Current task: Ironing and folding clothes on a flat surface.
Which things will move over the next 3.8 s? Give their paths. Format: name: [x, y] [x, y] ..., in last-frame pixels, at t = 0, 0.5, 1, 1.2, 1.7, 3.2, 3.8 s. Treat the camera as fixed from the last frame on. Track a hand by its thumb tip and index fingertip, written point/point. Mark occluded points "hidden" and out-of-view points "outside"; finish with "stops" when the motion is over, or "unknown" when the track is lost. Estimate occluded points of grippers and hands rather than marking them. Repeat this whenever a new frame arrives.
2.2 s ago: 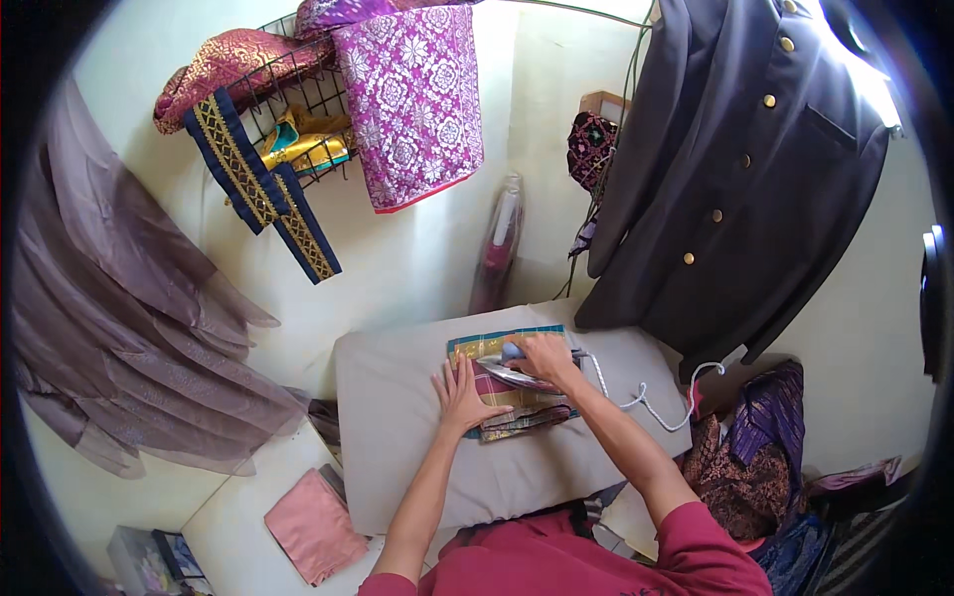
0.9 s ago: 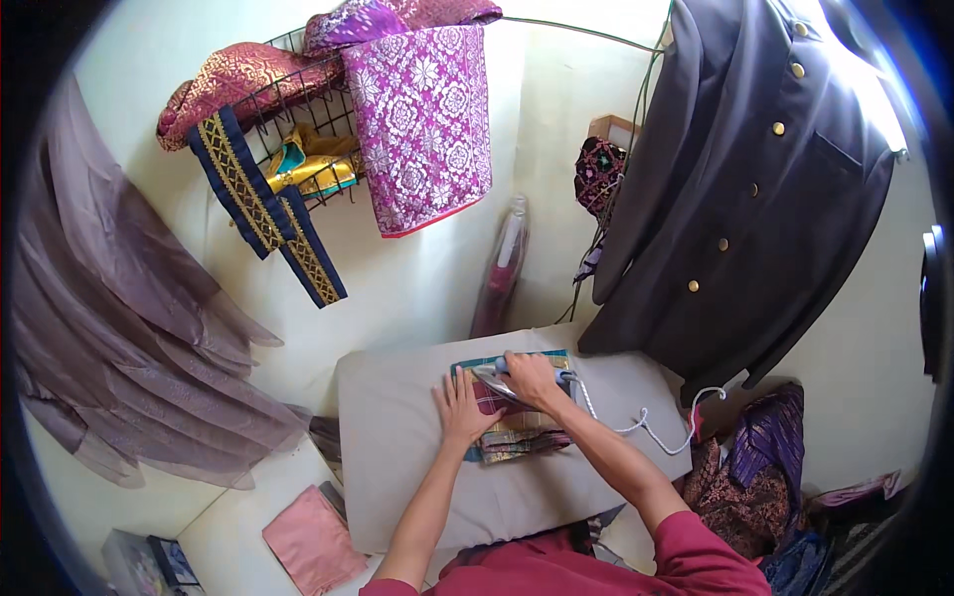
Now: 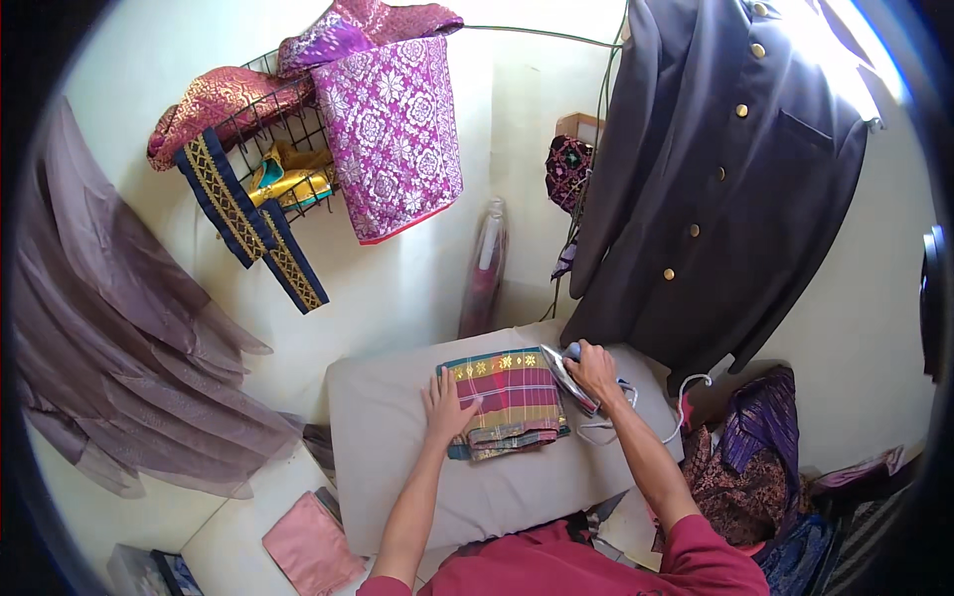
blue and silver clothes iron: [575, 377] [595, 382] [607, 388] stops
left hand: [482, 404]/[445, 371] [459, 404]/[438, 404] [465, 403]/[449, 404] [463, 402]/[447, 401] [499, 384]/[493, 382] [431, 388]/[432, 388] [438, 417]/[431, 426]
right hand: [567, 360]/[581, 353] [583, 371]/[597, 359] [541, 389]/[562, 377] [540, 392]/[558, 388] [539, 389]/[539, 375] [529, 379]/[525, 376] [526, 398]/[535, 395]

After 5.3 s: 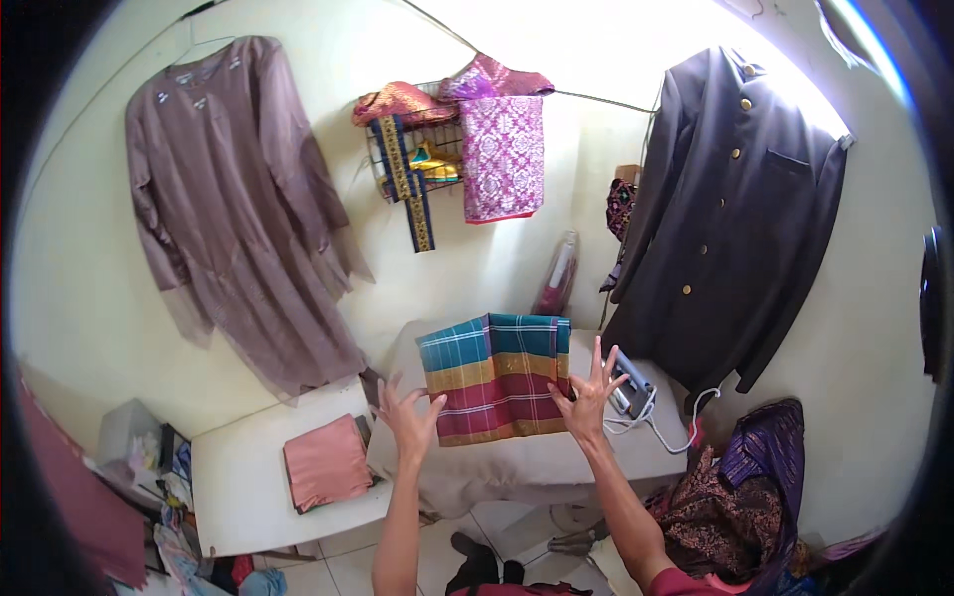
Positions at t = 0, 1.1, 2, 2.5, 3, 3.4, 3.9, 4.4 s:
folded teal, gold and maroon plaid cloth: [496, 381] [291, 452] [331, 461] [322, 462] stops
left hand: [444, 401]/[427, 399] [267, 465]/[262, 466] [312, 480]/[306, 480] [323, 473]/[305, 452] [329, 476]/[310, 457] [321, 485]/[301, 463] [343, 456]/[325, 418] unknown
right hand: [551, 388]/[564, 389] [349, 444]/[360, 436] [368, 456]/[370, 439] [338, 470]/[347, 436] [343, 474]/[352, 442] [342, 472]/[351, 438] [370, 452]/[381, 411] [479, 485]/[516, 448]

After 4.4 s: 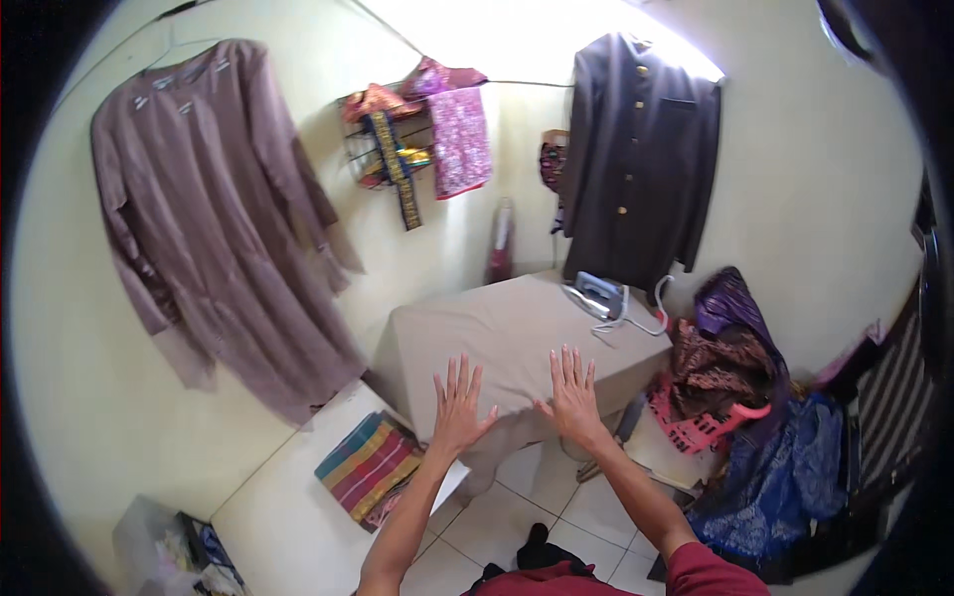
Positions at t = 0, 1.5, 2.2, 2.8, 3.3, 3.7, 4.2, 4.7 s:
brown floral brocade skirt: [717, 371] [708, 384] [706, 375] [705, 380] [713, 368] [743, 351] [749, 342] [738, 367]
dark purple striped cloth: [730, 305] [730, 305] [751, 301] [777, 293] [824, 272] stops
right hand: [537, 402]/[556, 354] [760, 357]/[760, 350] [761, 368]/[768, 348] [784, 366]/[791, 356] [758, 387]/[754, 358] [782, 323]/[779, 307] [788, 296]/[788, 293] [766, 324]/[765, 316]

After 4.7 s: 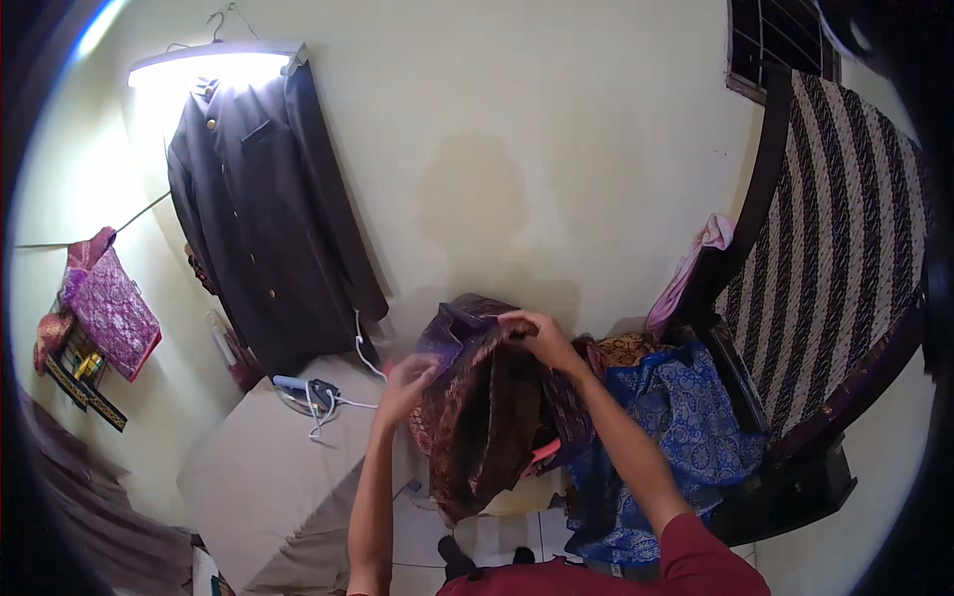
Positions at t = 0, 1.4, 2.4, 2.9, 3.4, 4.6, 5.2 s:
brown floral brocade skirt: [484, 414] [461, 406] [358, 444] [235, 510] [213, 574] [223, 464] [253, 462]
left hand: [435, 374]/[438, 359] [400, 340]/[356, 308] [196, 411]/[194, 398] [101, 505]/[104, 495] unknown
right hand: [507, 337]/[504, 324] [513, 362]/[501, 349] [435, 397]/[443, 362] [273, 404]/[274, 360] [161, 408]/[150, 378] [212, 328]/[216, 315] [232, 348]/[233, 339]

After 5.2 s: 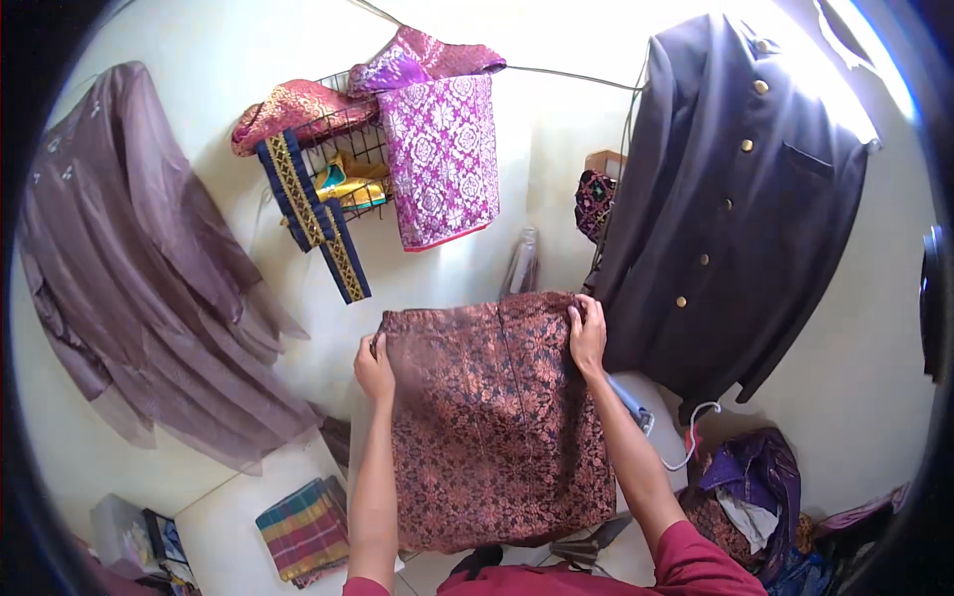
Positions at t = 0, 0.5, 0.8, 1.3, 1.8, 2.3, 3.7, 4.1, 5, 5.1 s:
brown floral brocade skirt: [492, 425] [493, 441] stops
left hand: [380, 334]/[376, 338] [411, 362]/[402, 361] [457, 396]/[432, 373] [449, 399]/[427, 374] [451, 453]/[426, 429] unknown
right hand: [573, 307]/[580, 298] [556, 344]/[561, 325] [523, 392]/[538, 364] [525, 400]/[542, 369] [543, 463]/[558, 431] [551, 491]/[567, 460] [530, 400]/[540, 374] [522, 379]/[544, 350] [519, 410]/[539, 382] [518, 409]/[538, 381]

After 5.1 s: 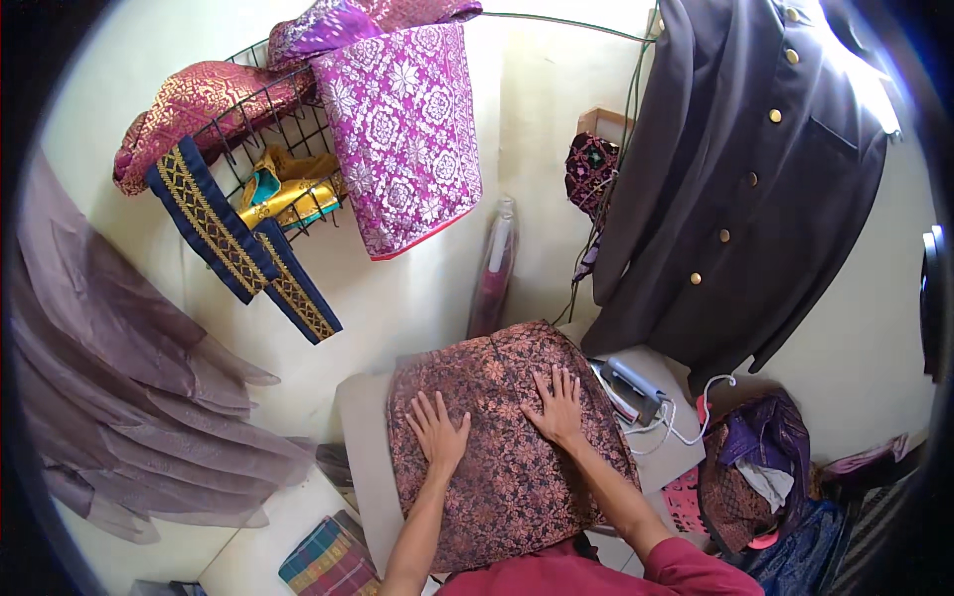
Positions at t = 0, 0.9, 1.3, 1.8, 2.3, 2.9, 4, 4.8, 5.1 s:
blue and silver clothes iron: [628, 392] [620, 385] [631, 385] [569, 413] [556, 417] [543, 380] [572, 375] [556, 382] [553, 403]
left hand: [467, 416]/[435, 393] [593, 389]/[590, 367] [604, 384]/[604, 359] [526, 410]/[509, 382] [518, 425]/[496, 397] [517, 424]/[496, 399] [499, 416]/[475, 389] stops
right hand: [523, 406]/[539, 373] [619, 384]/[625, 353] [640, 379]/[633, 352] [584, 404]/[573, 372] [551, 408]/[557, 385] [534, 366]/[540, 348] [567, 352]/[575, 338] [549, 362]/[557, 345] [543, 384]/[550, 366]

